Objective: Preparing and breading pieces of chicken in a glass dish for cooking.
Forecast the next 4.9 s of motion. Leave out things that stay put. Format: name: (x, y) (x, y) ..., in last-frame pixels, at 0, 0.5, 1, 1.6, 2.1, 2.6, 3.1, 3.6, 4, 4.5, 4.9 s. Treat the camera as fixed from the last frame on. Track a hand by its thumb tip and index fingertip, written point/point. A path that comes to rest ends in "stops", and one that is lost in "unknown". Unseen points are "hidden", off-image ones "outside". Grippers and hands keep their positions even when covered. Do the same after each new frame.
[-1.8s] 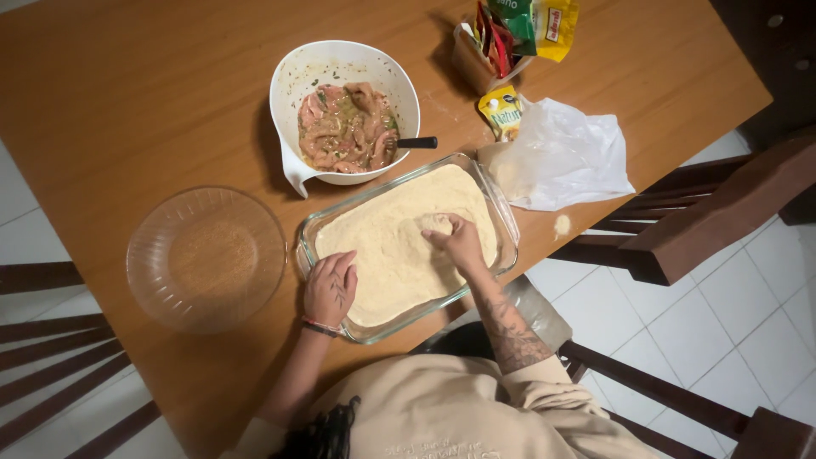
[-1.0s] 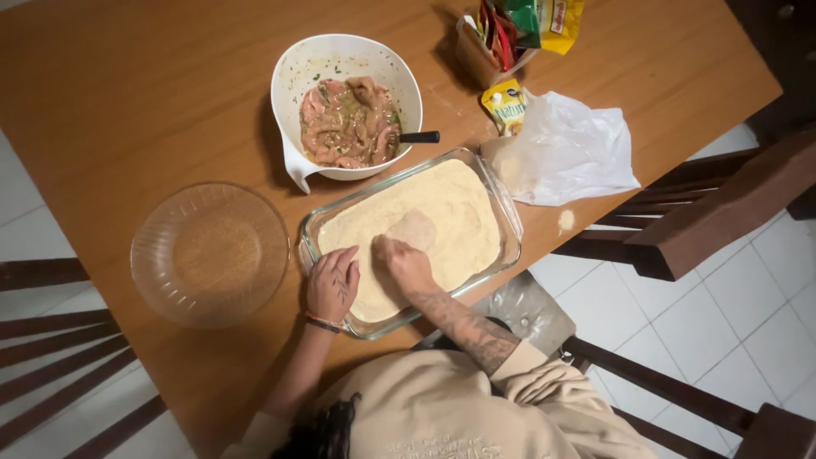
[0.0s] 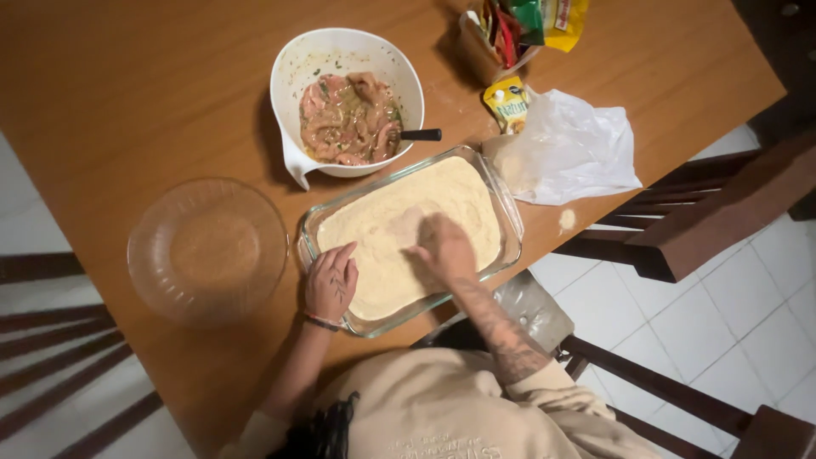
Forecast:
right hand: (407, 254)/(430, 216) (433, 267)/(437, 242) (427, 258)/(444, 222) (439, 239)/(436, 221) (418, 222)/(424, 198) (368, 254)/(362, 230) (366, 223)/(368, 218) (371, 256)/(363, 237) (384, 245)/(386, 214) (391, 242)/(393, 218) (397, 252)/(405, 256)

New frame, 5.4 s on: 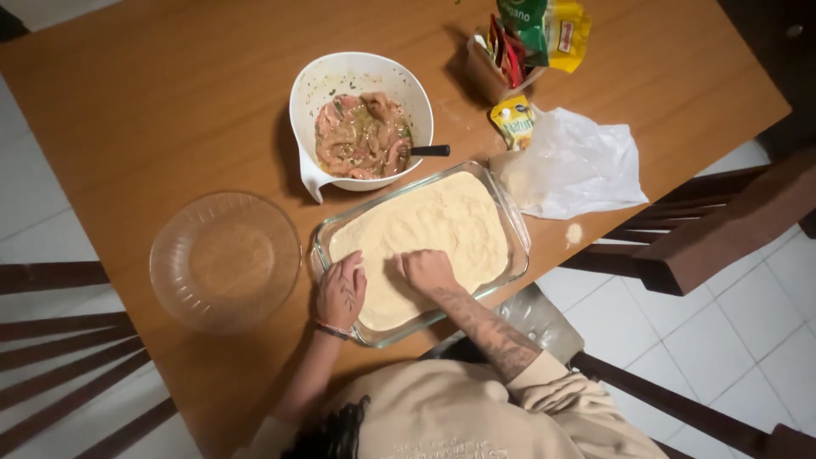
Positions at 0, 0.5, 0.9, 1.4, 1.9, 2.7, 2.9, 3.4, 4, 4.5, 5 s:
right hand: (398, 259)/(411, 270) (386, 250)/(393, 261) (375, 245)/(387, 250) (398, 235)/(406, 245) (420, 224)/(426, 235) (428, 230)/(431, 242) (418, 251)/(420, 262) (402, 259)/(409, 269) (386, 244)/(393, 254) (376, 268)/(383, 276) (413, 247)/(418, 257)

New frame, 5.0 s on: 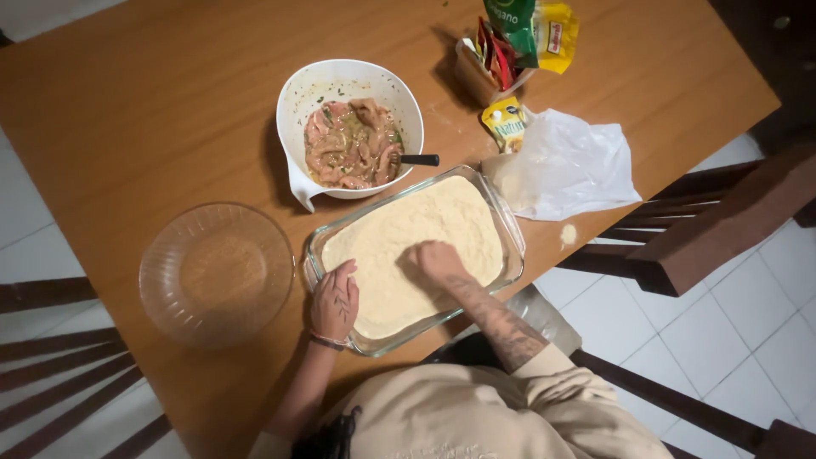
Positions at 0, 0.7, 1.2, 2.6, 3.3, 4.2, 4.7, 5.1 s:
breadcrumb-coated chicken piece: hidden hidden hidden hidden (442, 254) (430, 241) (400, 258) (403, 253)
right hand: (407, 258)/(413, 268) (418, 228)/(423, 239) (453, 224)/(434, 216) (422, 240)/(426, 253) (427, 253)/(433, 258) (429, 254)/(428, 235) (390, 284)/(390, 249) (382, 288)/(389, 247)

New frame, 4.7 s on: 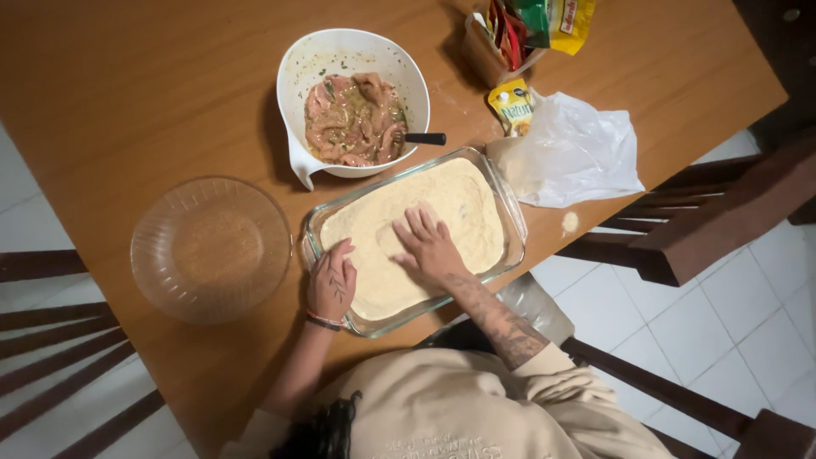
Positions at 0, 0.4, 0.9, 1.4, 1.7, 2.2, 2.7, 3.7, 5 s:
right hand: (391, 258)/(392, 224) (383, 262)/(391, 222) (408, 239)/(407, 226) (410, 184)/(402, 195) (380, 218)/(385, 233) (388, 258)/(379, 230) (436, 256)/(470, 214) (443, 266)/(450, 253) (376, 259)/(391, 270)

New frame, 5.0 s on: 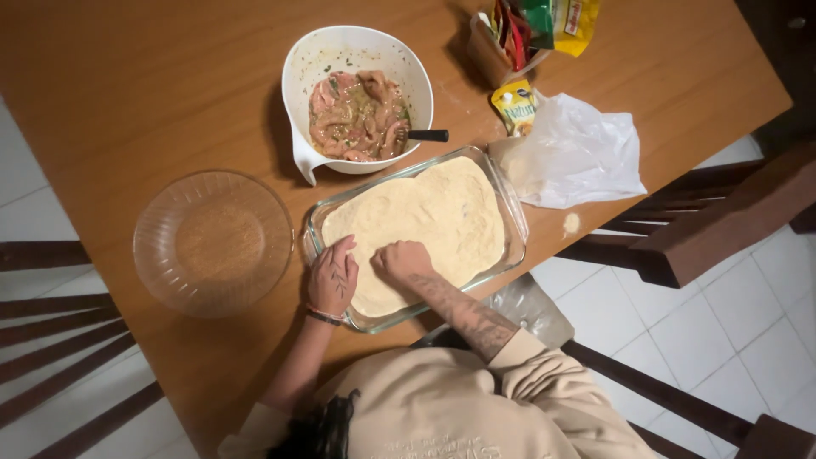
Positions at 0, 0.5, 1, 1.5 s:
right hand: (376, 255)/(391, 266) (388, 252)/(400, 262) (372, 248)/(384, 255) (362, 231)/(375, 239)

